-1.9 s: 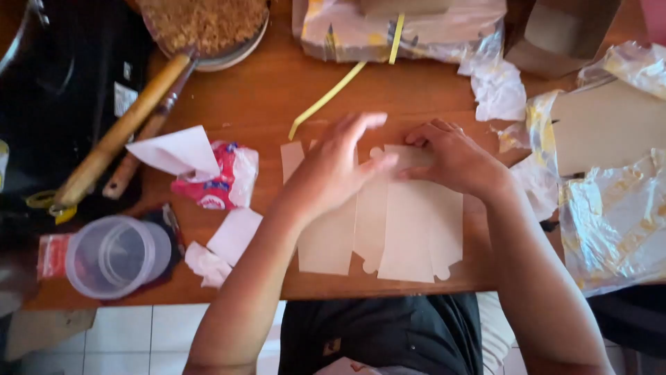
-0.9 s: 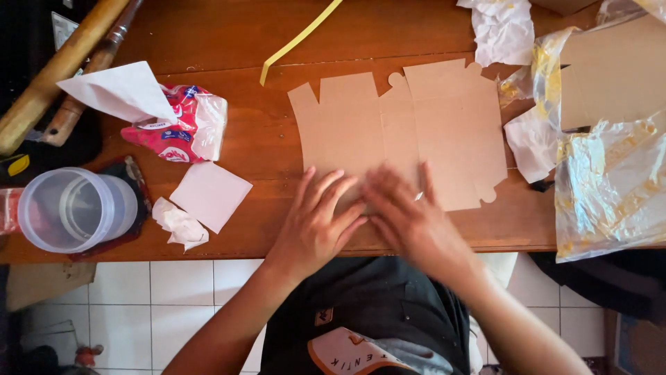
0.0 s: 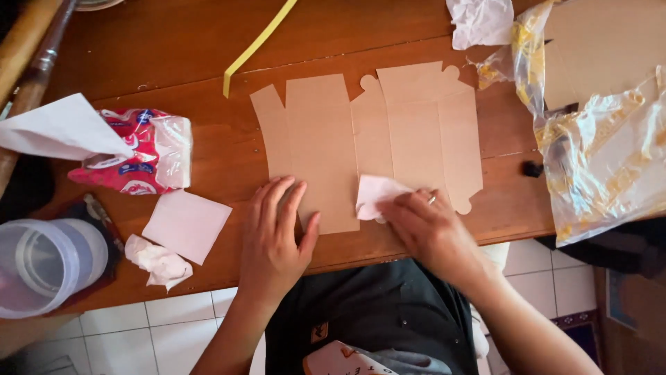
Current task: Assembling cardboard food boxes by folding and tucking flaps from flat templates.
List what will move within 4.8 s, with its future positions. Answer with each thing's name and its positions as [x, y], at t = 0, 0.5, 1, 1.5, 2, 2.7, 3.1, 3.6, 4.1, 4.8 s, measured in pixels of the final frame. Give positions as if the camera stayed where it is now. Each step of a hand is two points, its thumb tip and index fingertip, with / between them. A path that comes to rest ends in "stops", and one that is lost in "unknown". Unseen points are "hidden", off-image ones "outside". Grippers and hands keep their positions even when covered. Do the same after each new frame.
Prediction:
brown cardboard box template: [371, 148] [371, 146] [366, 147] [371, 150] [366, 149] [371, 152] [373, 158] [372, 161] [350, 190] [347, 166]
white wiping tissue: [379, 196] [368, 169] [454, 81] [251, 137] [276, 171] [304, 113] [427, 126] [467, 162] [484, 159] [484, 159]
left hand: [317, 213]/[304, 184] [318, 213]/[306, 186] [314, 211]/[303, 185] [312, 213]/[297, 197] [315, 209]/[253, 184] [316, 215]/[292, 181] [312, 212]/[299, 190] [345, 267]/[331, 220] [306, 264]/[307, 257] [290, 228]/[287, 207]
right hand: [400, 201]/[402, 198] [382, 199]/[382, 194] [457, 101]/[459, 106] [281, 144]/[275, 140] [299, 178]/[301, 183] [323, 131]/[325, 126] [460, 149]/[433, 134] [489, 151]/[493, 132] [411, 191]/[410, 183] [325, 224]/[321, 206]

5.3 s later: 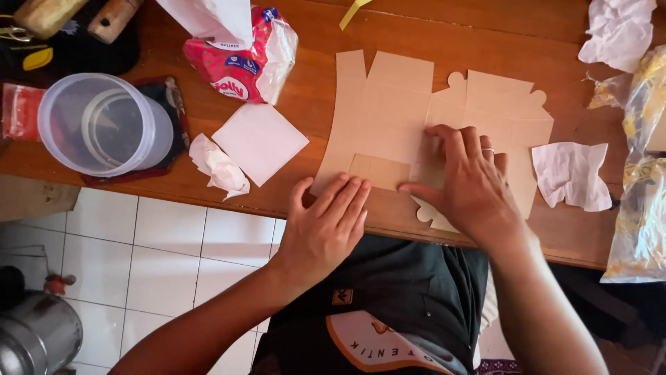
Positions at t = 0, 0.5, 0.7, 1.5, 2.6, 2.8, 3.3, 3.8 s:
brown cardboard box template: [432, 141] [433, 142] [432, 139] [438, 144] [436, 151] [436, 149] [434, 151] [447, 151]
left hand: [366, 210]/[372, 184] [396, 182]/[386, 185] [395, 181]/[383, 183] [395, 159]/[404, 92] [402, 153]/[405, 98] [402, 154]/[405, 101] [416, 149]/[439, 95] [417, 196]/[443, 174]
right hand: [404, 192]/[431, 131] [402, 98]/[420, 58] [404, 92]/[419, 59] [414, 135]/[400, 99] [447, 105]/[462, 91] [441, 116]/[446, 106] [437, 141]/[446, 109] [459, 194]/[463, 155]

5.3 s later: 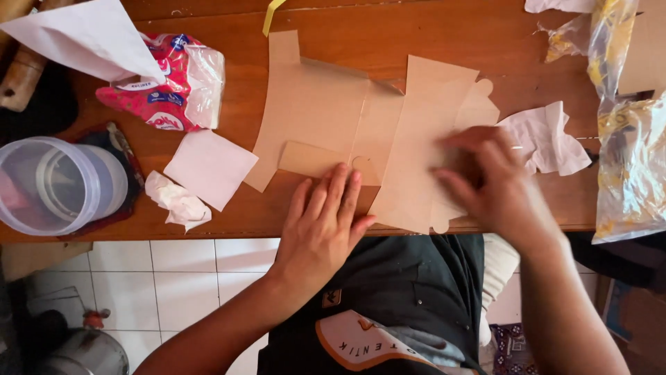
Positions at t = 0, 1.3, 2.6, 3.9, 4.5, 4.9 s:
left hand: [378, 215]/[357, 173] [401, 198]/[410, 186] [443, 220]/[428, 192] [434, 170]/[438, 119] stops
right hand: [438, 176]/[448, 142] [418, 200]/[449, 154] [425, 102]/[434, 72] [472, 107]/[467, 85] [463, 133]/[476, 104] [484, 180]/[503, 140]

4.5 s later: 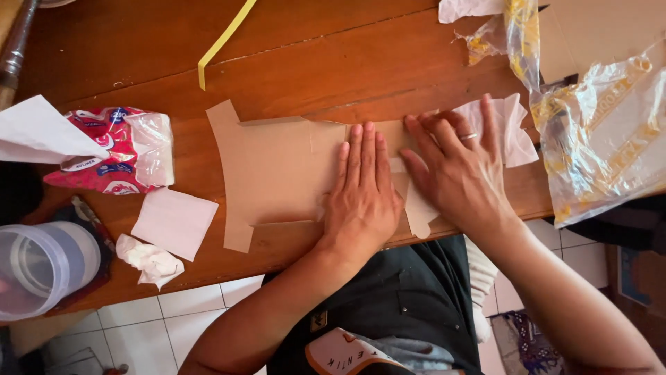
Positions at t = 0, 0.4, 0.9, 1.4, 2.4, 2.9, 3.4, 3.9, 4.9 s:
brown cardboard box template: [328, 173] [327, 176] [332, 176] [326, 181] [315, 182] [329, 175] [361, 157] [355, 161] [346, 166]
left hand: [388, 181]/[381, 136] [389, 185]/[380, 138] [390, 212]/[401, 199] [388, 226]/[404, 223] [369, 219]/[385, 206] [386, 219]/[404, 203] [312, 219]/[302, 198] [287, 258]/[278, 223] [274, 224]/[243, 217]
right hand: [408, 145]/[413, 117] [434, 187]/[441, 148] [413, 250]/[416, 207] [418, 227]/[417, 211] [419, 198]/[439, 158] [447, 224]/[427, 173] [436, 206]/[422, 184] [317, 219]/[302, 213] [307, 237]/[277, 232]

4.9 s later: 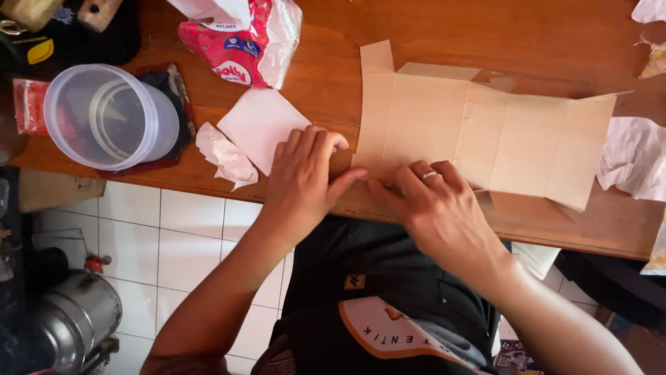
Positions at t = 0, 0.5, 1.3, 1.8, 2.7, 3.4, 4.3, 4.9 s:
brown cardboard box template: [479, 135] [486, 141] [490, 139] [496, 140] [499, 75] [496, 89] [501, 86] [501, 85]
left hand: [367, 170]/[340, 152] [370, 128]/[361, 89] [378, 101]/[390, 77] [397, 122]/[392, 86] [382, 152]/[403, 152] [413, 178]/[421, 174] [454, 151]/[441, 134] [404, 177]/[430, 154]
right hand: [400, 195]/[370, 179] [412, 214]/[384, 197] [408, 204]/[392, 197] [408, 200]/[395, 184] [531, 203]/[520, 168] [505, 215]/[513, 209] [503, 166]/[519, 140] [508, 176]/[583, 120]

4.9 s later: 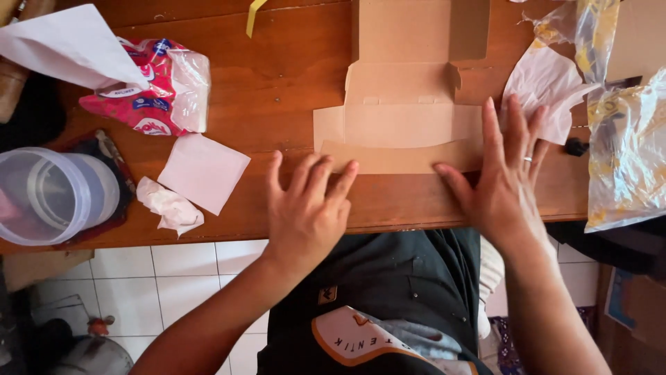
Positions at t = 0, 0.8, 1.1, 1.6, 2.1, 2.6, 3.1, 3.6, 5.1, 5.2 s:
brown cardboard box template: [404, 89] [386, 151] [386, 141] [390, 121] [396, 96] [395, 97] [390, 124] [388, 156] [391, 76] [393, 80]
left hand: [339, 190]/[356, 165] [318, 168]/[347, 159] [304, 158]/[330, 149] [326, 174]/[334, 167] [375, 133]/[311, 84] [357, 145]/[291, 95] [310, 176]/[308, 156] [327, 174]/[347, 154] [337, 131]/[292, 92] [333, 132]/[294, 94]
right hand: [437, 169]/[486, 106] [445, 236]/[433, 211] [480, 183]/[435, 146] [459, 176]/[454, 173] [421, 138]/[509, 82] [430, 150]/[503, 88] [499, 175]/[492, 163] [476, 183]/[456, 154] [422, 138]/[496, 82] [424, 137]/[498, 74]

